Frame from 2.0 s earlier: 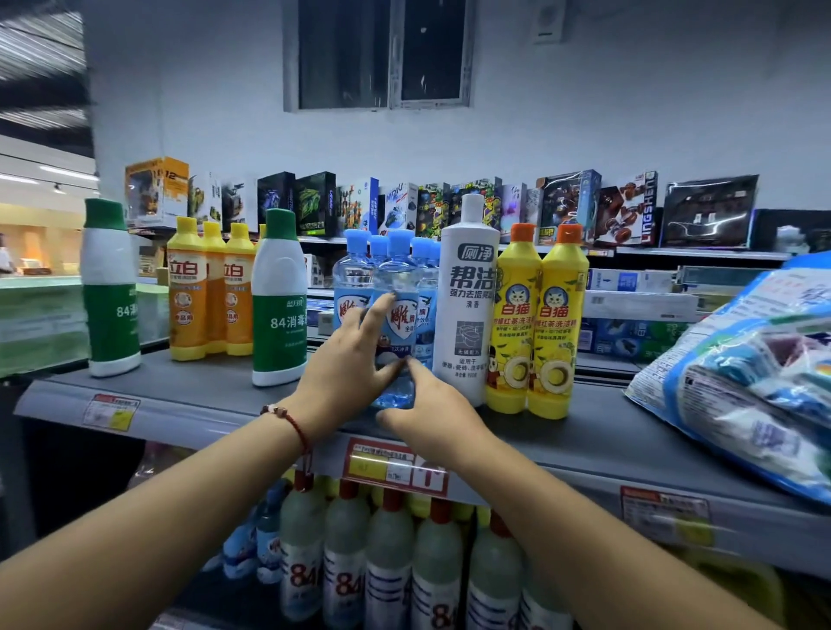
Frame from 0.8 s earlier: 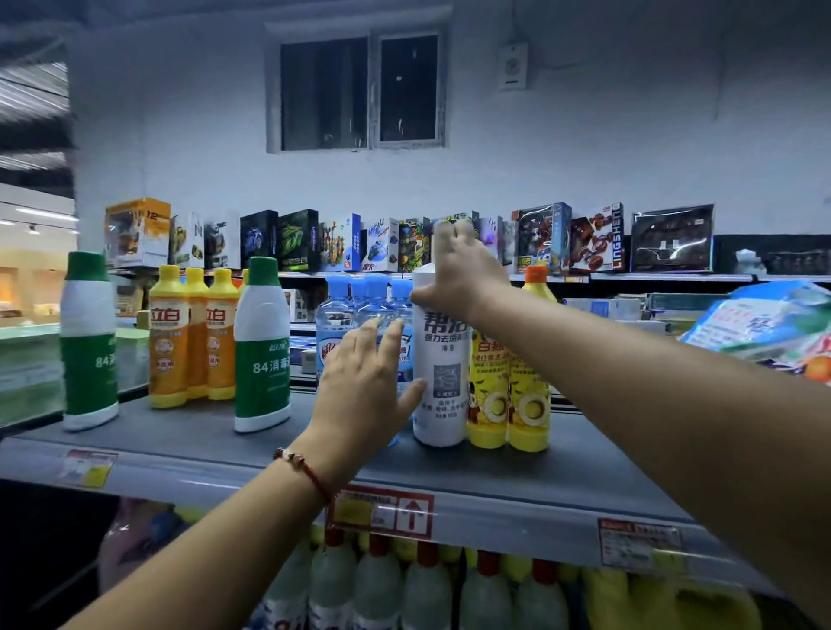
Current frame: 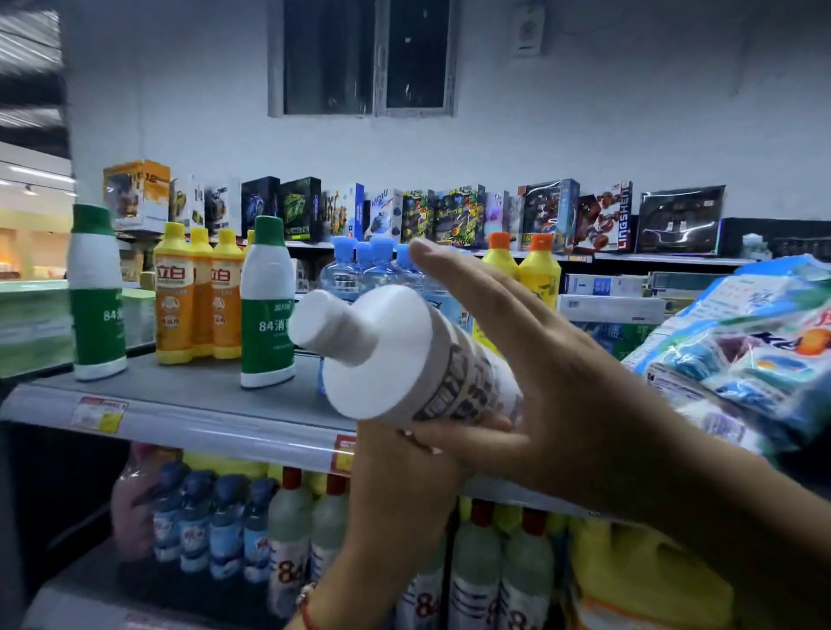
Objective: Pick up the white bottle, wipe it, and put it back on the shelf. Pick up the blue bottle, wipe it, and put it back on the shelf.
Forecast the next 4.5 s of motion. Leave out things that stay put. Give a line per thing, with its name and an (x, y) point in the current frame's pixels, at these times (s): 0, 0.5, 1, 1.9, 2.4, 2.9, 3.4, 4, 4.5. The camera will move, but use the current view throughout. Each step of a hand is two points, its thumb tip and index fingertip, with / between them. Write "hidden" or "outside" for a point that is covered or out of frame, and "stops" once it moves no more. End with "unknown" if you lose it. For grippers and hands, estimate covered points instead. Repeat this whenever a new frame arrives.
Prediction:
white toilet cleaner bottle: (422, 364) outside outside outside hidden outside outside outside outside
left hand: (500, 434)/(463, 365) outside outside outside unknown
right hand: (422, 432)/(411, 249) outside outside outside unknown

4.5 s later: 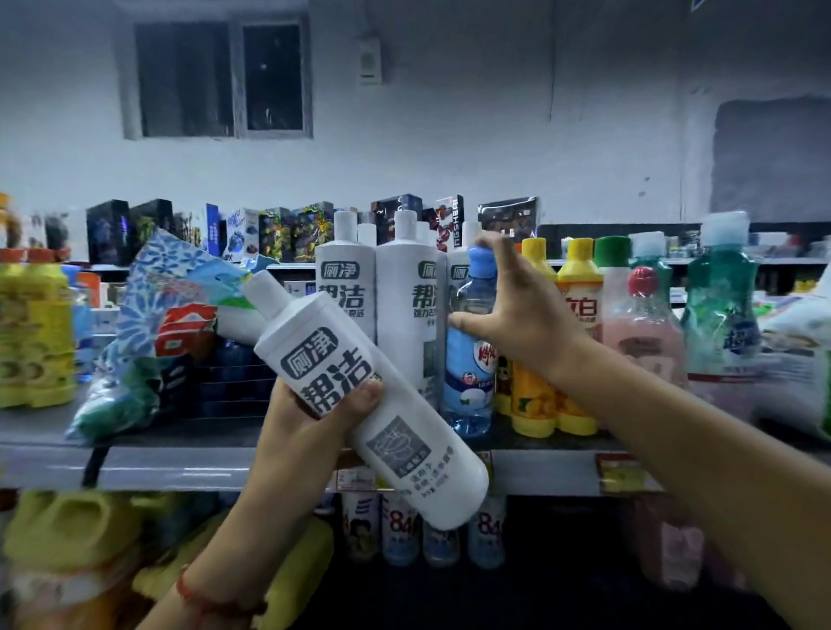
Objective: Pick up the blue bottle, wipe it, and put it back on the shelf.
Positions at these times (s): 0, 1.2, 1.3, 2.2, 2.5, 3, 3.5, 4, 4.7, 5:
white toilet cleaner bottle: (374, 403) (470, 328) (472, 328) (458, 347) stops
blue dish soap bottle: (473, 344) (660, 438) (642, 447) (544, 569) outside outside outside outside outside outside
left hand: (376, 393)/(361, 372) (519, 315)/(456, 230) (516, 318)/(458, 224) (586, 609)/(574, 528) outside outside outside outside outside outside
right hand: (448, 317)/(476, 243) (680, 412)/(722, 251) (654, 423)/(702, 272) (533, 520)/(552, 387) outside outside outside unknown

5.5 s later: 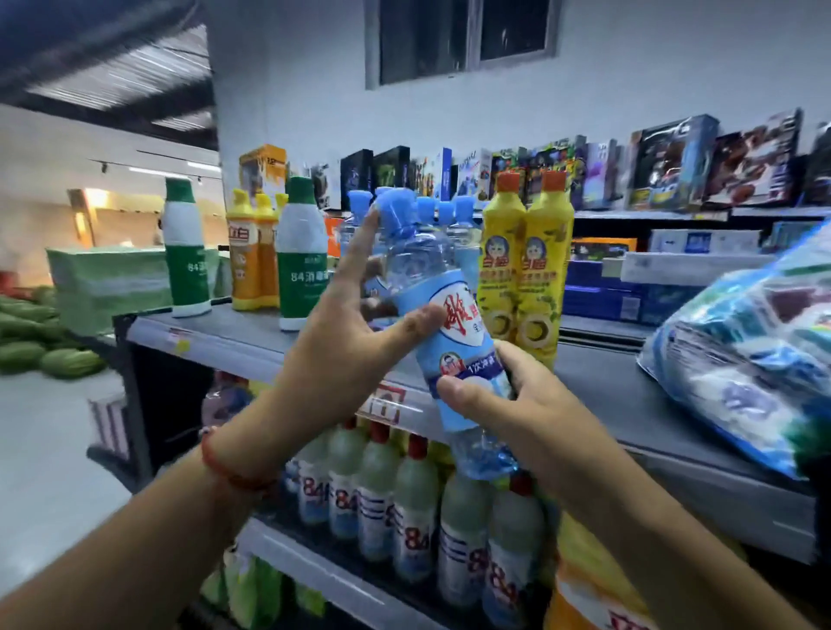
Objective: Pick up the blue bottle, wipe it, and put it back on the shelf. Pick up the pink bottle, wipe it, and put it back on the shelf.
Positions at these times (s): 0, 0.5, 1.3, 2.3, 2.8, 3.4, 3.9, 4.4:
blue dish soap bottle: (444, 338) (428, 275) (423, 273) hidden hidden hidden hidden hidden
left hand: (440, 308)/(387, 201) (436, 289)/(443, 203) (415, 280)/(428, 238) unknown
right hand: (440, 386)/(446, 360) (405, 314)/(433, 294) (405, 329)/(452, 277) unknown

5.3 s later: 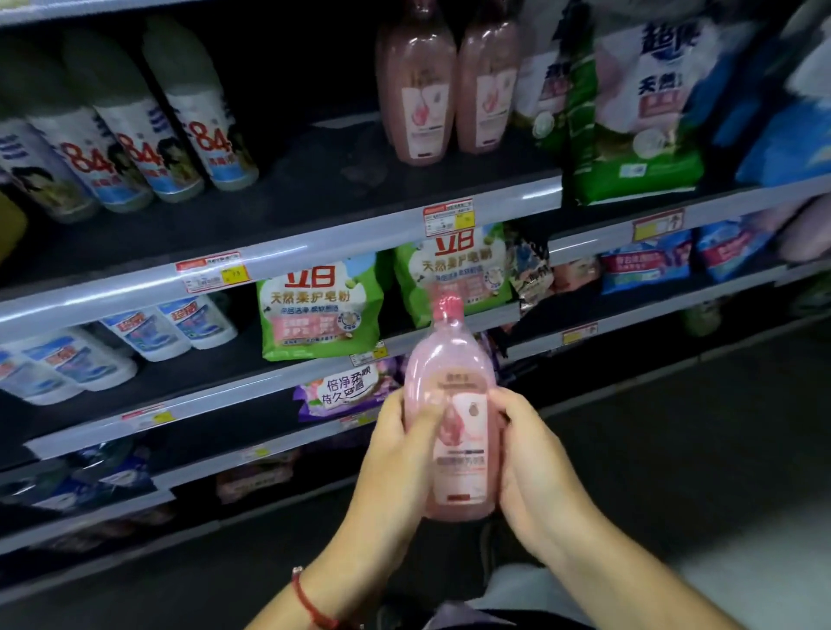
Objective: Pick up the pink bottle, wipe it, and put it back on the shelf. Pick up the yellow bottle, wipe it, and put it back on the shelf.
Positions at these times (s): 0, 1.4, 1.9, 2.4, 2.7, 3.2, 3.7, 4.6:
pink detergent bottle: (452, 413) (502, 103) (500, 115) (500, 115) (500, 115) (500, 115) hidden hidden
left hand: (434, 389)/(445, 384) (517, 122)/(491, 102) (515, 167)/(491, 128) outside outside outside outside outside
right hand: (484, 394)/(452, 394) (515, 115)/(519, 93) (548, 162)/(534, 122) outside unknown

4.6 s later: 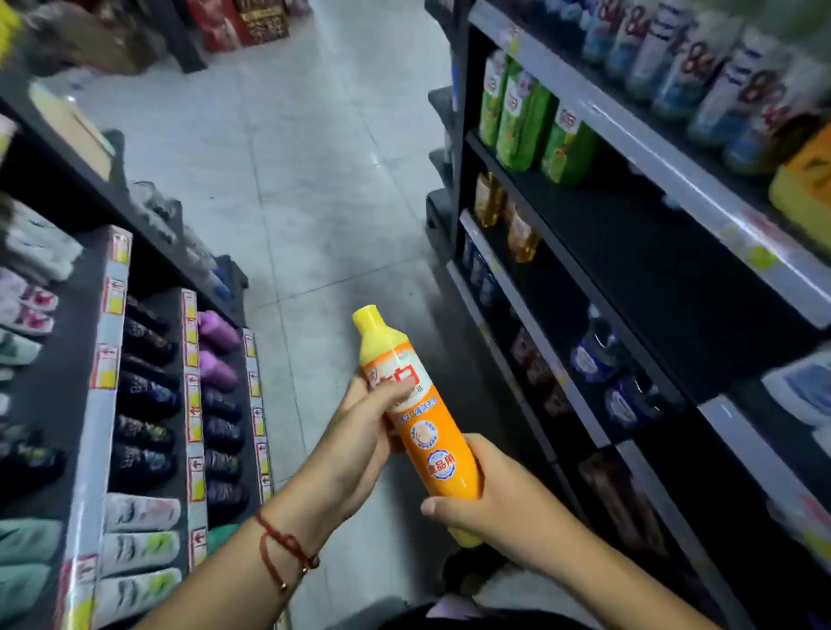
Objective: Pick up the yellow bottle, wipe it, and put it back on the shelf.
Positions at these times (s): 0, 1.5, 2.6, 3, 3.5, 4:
yellow-orange dish soap bottle: (421, 423) outside outside outside stops
left hand: (413, 376)/(410, 354) outside outside outside outside unknown
right hand: (416, 500)/(433, 446) outside outside outside outside unknown

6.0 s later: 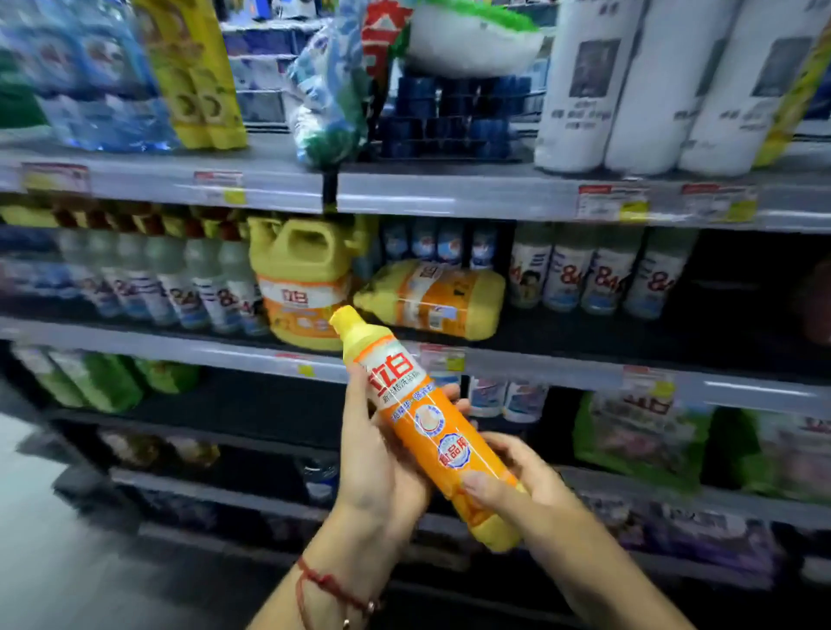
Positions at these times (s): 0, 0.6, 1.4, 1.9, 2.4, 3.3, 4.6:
yellow-orange dish soap bottle: (426, 423) outside outside outside outside outside hidden
left hand: (374, 372)/(414, 374) (28, 615)/(34, 528) outside outside outside outside (190, 214)/(274, 79)
right hand: (462, 494)/(460, 434) outside outside outside outside outside (209, 300)/(335, 158)

